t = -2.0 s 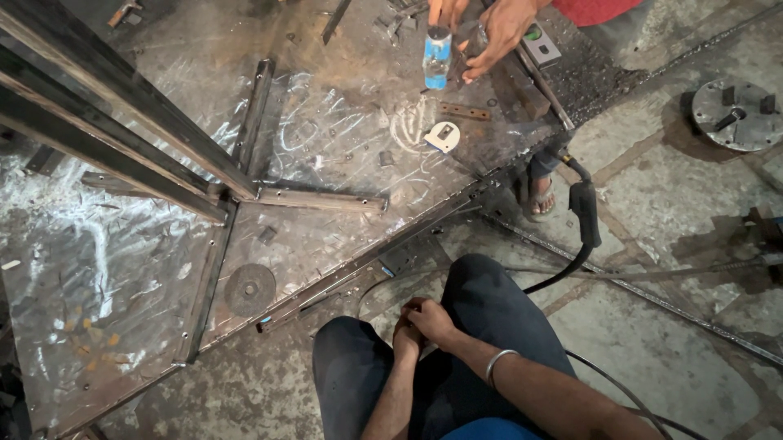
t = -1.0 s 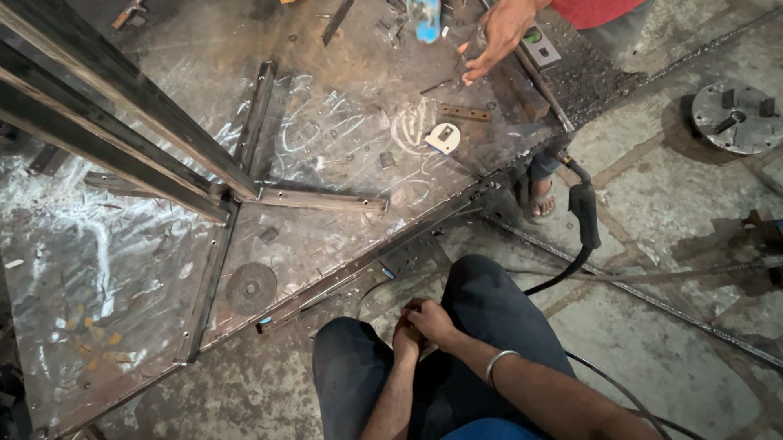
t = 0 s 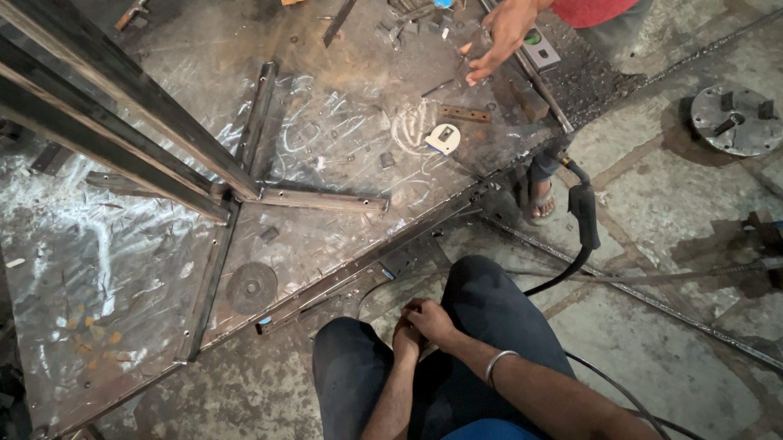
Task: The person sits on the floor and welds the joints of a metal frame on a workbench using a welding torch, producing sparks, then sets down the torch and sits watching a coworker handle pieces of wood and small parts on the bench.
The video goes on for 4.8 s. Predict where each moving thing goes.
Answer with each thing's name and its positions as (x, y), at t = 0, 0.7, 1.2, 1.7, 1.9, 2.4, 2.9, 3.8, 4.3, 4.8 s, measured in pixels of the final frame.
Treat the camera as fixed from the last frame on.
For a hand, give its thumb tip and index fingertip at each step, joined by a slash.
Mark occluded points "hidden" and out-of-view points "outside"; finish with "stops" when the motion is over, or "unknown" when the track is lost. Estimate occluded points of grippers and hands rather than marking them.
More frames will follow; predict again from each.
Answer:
left hand: (402, 308)/(411, 300) (413, 308)/(409, 299) (409, 299)/(410, 289) (392, 300)/(393, 292) (392, 301)/(393, 293) (416, 298)/(423, 301) (403, 296)/(406, 288) (396, 296)/(405, 286) (427, 279)/(422, 276) (431, 275)/(421, 269)
right hand: (405, 312)/(403, 311) (410, 301)/(409, 299) (414, 286)/(425, 296) (414, 284)/(415, 289) (419, 289)/(415, 289) (401, 303)/(398, 301) (403, 300)/(402, 297) (383, 316)/(380, 304) unknown

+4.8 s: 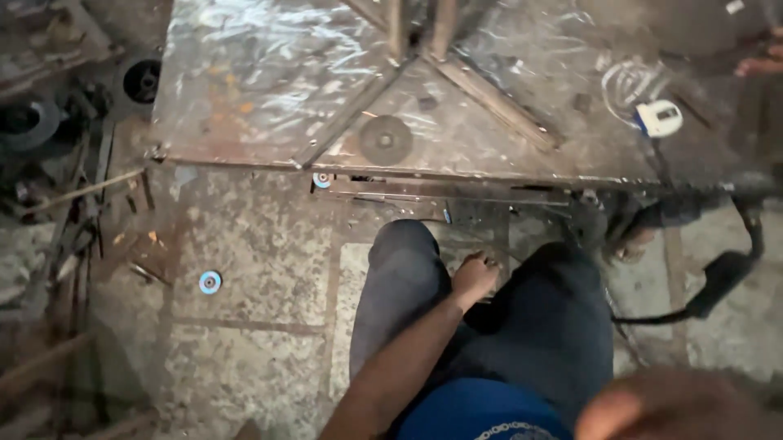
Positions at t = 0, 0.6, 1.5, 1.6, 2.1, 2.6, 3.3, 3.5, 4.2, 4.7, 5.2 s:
left hand: (501, 265)/(490, 254) (492, 265)/(491, 267) (487, 266)/(481, 263) (487, 268)/(482, 265) (487, 271)/(481, 272) (487, 270)/(481, 266) (487, 261)/(485, 263) (487, 260)/(487, 260) (493, 266)/(487, 259) (491, 272)/(488, 268) (474, 270)/(470, 265)

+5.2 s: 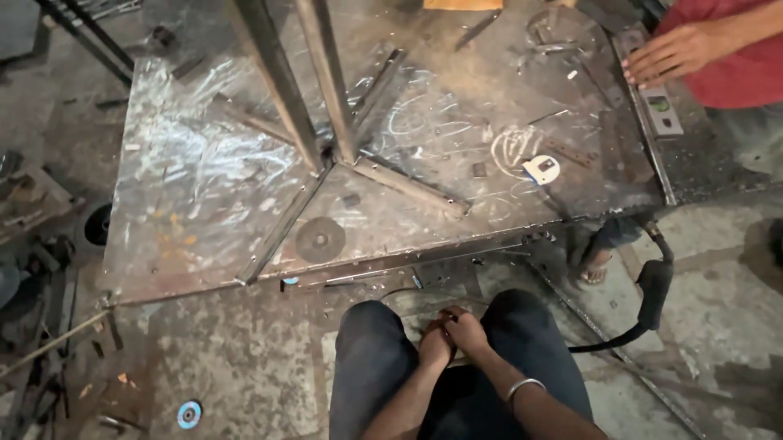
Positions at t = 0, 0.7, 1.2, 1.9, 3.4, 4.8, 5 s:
left hand: (454, 334)/(449, 329) (443, 330)/(438, 329) (446, 327)/(444, 333) (443, 324)/(440, 324) (358, 318)/(358, 314) (420, 286)/(415, 286) (422, 297)/(416, 296)
right hand: (445, 318)/(441, 309) (437, 313)/(432, 304) (437, 316)/(430, 305) (439, 312)/(432, 305) (414, 321)/(420, 322) (421, 298)/(417, 286) (421, 296)/(415, 288)

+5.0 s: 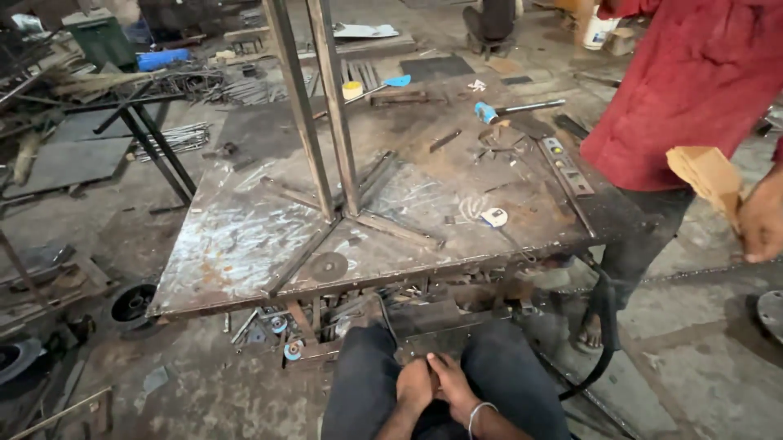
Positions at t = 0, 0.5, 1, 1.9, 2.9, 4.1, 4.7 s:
left hand: (434, 369)/(429, 372) (439, 377)/(433, 378) (436, 374)/(431, 375) (434, 380)/(430, 382) stops
right hand: (431, 357)/(427, 355) (434, 363)/(428, 364) (431, 361)/(426, 361) (431, 368)/(427, 366) (432, 371)/(429, 371) stops

